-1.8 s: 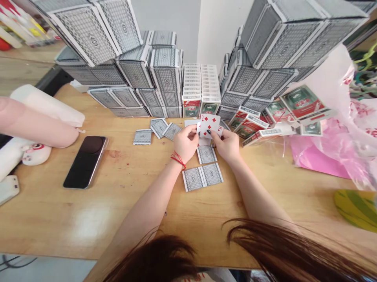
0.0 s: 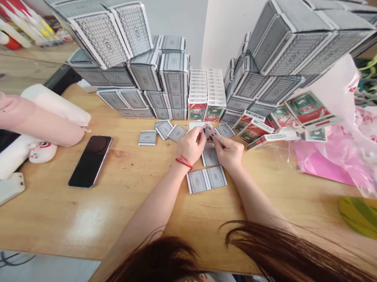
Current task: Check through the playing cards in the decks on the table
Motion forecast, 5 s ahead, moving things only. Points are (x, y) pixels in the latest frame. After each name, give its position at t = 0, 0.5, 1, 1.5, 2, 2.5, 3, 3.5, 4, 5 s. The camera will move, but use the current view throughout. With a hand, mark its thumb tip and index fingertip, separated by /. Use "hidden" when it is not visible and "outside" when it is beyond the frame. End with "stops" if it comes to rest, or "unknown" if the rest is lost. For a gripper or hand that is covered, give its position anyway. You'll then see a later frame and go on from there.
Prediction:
left hand: (203, 134)/(206, 131) (206, 136)/(211, 126) (204, 136)/(208, 131) (201, 135)/(206, 129) (201, 137)/(205, 133) (198, 136)/(204, 133) (199, 135)/(206, 130) (202, 135)/(206, 134) (200, 134)/(207, 126) (205, 130)/(208, 131)
right hand: (215, 140)/(211, 138) (220, 137)/(219, 141) (217, 136)/(217, 131) (216, 134)/(214, 133) (215, 135)/(216, 140) (213, 136)/(218, 145) (213, 136)/(219, 148) (215, 134)/(213, 140) (212, 136)/(218, 148) (211, 136)/(217, 152)

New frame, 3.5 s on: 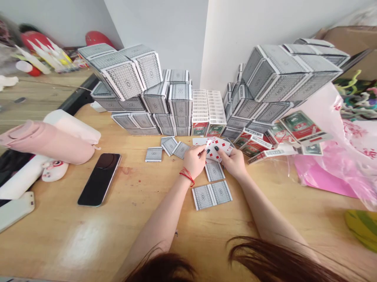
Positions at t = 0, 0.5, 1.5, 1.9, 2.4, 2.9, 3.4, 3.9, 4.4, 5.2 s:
diamond-suit playing cards: (217, 149) (216, 149) (215, 151) (215, 155) (215, 152) (216, 152) (213, 154) (212, 155) (213, 151) (212, 154)
right hand: (218, 150)/(216, 155) (216, 152)/(222, 163) (215, 153)/(221, 167) (213, 155)/(221, 170) (214, 153)/(221, 168) (214, 153)/(220, 166) (211, 155)/(216, 171) (211, 158)/(215, 171) (213, 154)/(218, 168) (212, 156)/(218, 169)

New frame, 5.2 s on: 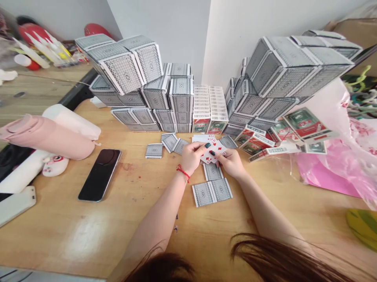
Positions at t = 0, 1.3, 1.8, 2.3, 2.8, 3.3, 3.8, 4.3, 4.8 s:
diamond-suit playing cards: (213, 151) (215, 148) stops
left hand: (210, 145)/(210, 150) (211, 144)/(210, 149) (208, 143)/(209, 149) (210, 143)/(207, 150) (209, 142)/(206, 150) (208, 144)/(209, 148) (207, 145)/(204, 153) (208, 142)/(202, 153) (209, 143)/(202, 157)
right hand: (213, 153)/(218, 166) (215, 150)/(220, 164) (216, 149)/(221, 163) (216, 149)/(219, 164) (216, 147)/(221, 161) (218, 146)/(224, 157) (217, 147)/(223, 158) (217, 146)/(221, 158) (216, 148)/(220, 156)

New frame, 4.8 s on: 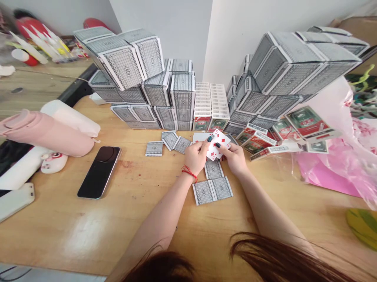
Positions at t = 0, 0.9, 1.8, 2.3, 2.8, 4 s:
left hand: (210, 141)/(203, 155) (211, 142)/(212, 145) (207, 142)/(207, 144) (205, 140)/(205, 144) (205, 142)/(205, 145) (217, 151)/(214, 156)
right hand: (217, 146)/(221, 154) (222, 143)/(221, 150) (219, 144)/(218, 152) (218, 145)/(216, 147) (218, 146)/(217, 149) (226, 147)/(223, 152)

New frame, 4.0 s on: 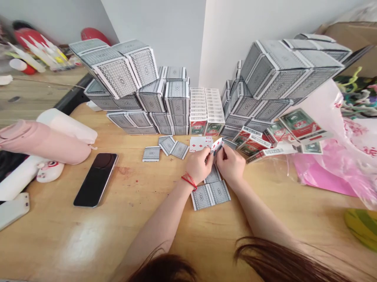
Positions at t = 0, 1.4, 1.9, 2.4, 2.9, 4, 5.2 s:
diamond-suit playing cards: (217, 147) (214, 153) (213, 149) (212, 149) (214, 153) (214, 155) (207, 157)
left hand: (213, 155)/(211, 160) (211, 155)/(206, 163) (208, 152)/(206, 157) (207, 152)/(206, 156) (208, 154)/(208, 158) (212, 155)/(203, 166) (215, 154)/(214, 154)
right hand: (223, 151)/(220, 155) (221, 147)/(223, 159) (223, 145)/(222, 155) (222, 150)/(213, 154) (220, 159)/(216, 154) (215, 154)/(216, 157) (205, 162)/(215, 170)

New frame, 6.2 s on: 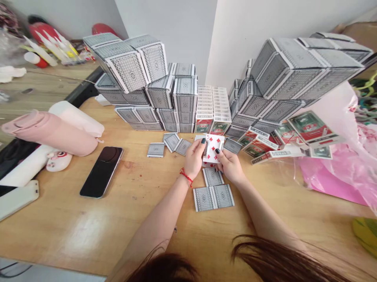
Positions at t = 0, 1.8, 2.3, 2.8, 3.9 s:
diamond-suit playing cards: (213, 149) (214, 155) (216, 156) (216, 158) (218, 161)
left hand: (207, 141)/(210, 144) (208, 149)/(210, 145) (209, 150)/(212, 145) (211, 153)/(213, 148) (212, 154)/(213, 153)
right hand: (217, 151)/(219, 162) (222, 151)/(217, 145) (223, 151)/(220, 146) (222, 152)/(219, 147) (221, 154)/(218, 151)

